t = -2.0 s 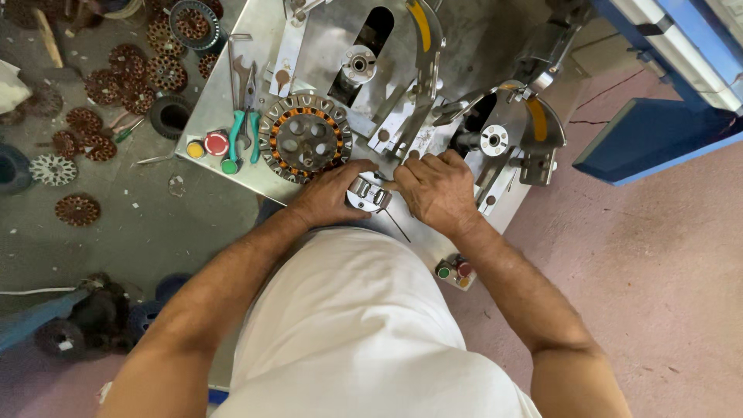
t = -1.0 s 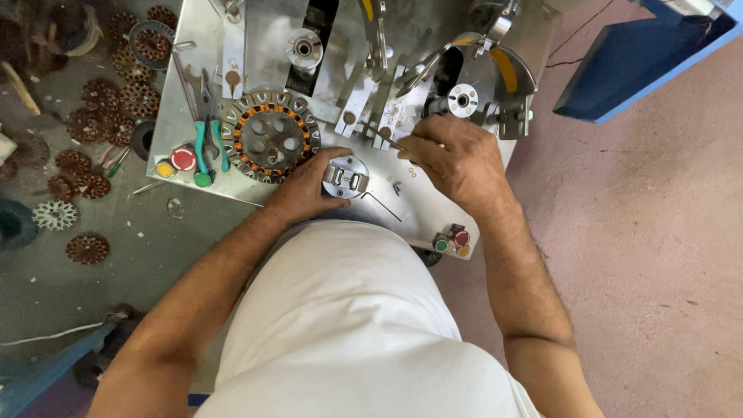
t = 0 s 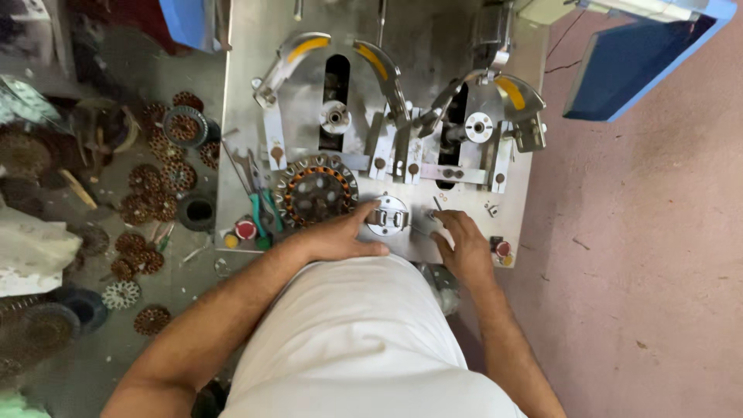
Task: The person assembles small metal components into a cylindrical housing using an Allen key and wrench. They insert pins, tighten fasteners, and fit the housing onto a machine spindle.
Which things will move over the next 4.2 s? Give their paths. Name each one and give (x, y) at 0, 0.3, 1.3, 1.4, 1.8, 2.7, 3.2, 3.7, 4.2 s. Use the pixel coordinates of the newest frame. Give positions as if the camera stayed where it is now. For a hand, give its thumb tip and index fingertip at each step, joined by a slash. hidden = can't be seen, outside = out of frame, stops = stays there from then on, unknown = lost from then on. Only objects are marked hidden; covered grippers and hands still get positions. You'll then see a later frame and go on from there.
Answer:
cylindrical metal housing: (387, 216) (375, 209) (352, 34) (348, 33) (336, 30) (340, 44) (339, 46) (339, 50) (342, 53)
left hand: (383, 255)/(378, 200) (374, 229)/(382, 200) outside/(366, 14) outside/(364, 2) outside (360, 17)/(359, 8) (361, 11)/outside (362, 20)/(367, 18) (363, 4)/(361, 9)
right hand: (433, 237)/(436, 213) (390, 231)/(391, 204) (334, 50)/(365, 26) (329, 49)/(359, 27) (335, 64)/(342, 74) (333, 79)/(330, 88) (330, 79)/(328, 88) (333, 75)/(328, 83) (336, 74)/(331, 80)

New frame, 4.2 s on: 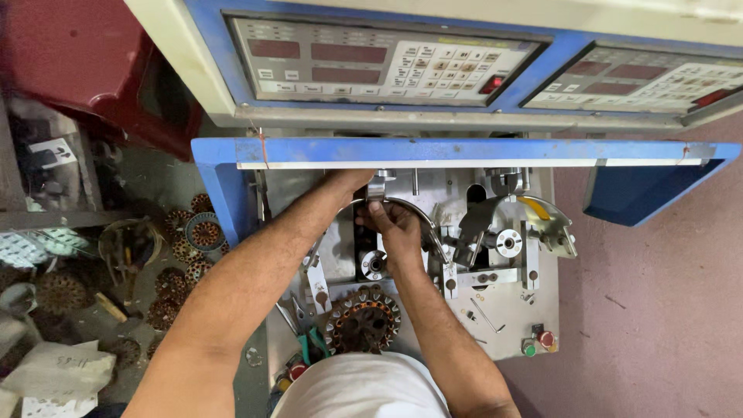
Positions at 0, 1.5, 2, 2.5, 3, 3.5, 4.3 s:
cylindrical metal housing: (377, 185) (393, 174) (393, 174) (380, 171) stops
small metal screw: (470, 315) (480, 301) (417, 261) hidden hidden hidden hidden
left hand: (393, 140)/(387, 133) (466, 345)/(464, 328) (413, 268)/(415, 252) (378, 140)/(365, 122) (368, 137)/(364, 122) stops
right hand: (373, 204)/(368, 206) (481, 310)/(486, 307) (427, 275)/(424, 261) (395, 151)/(398, 137) (389, 137)/(397, 125) (385, 140)/(391, 126) (388, 143)/(395, 123)

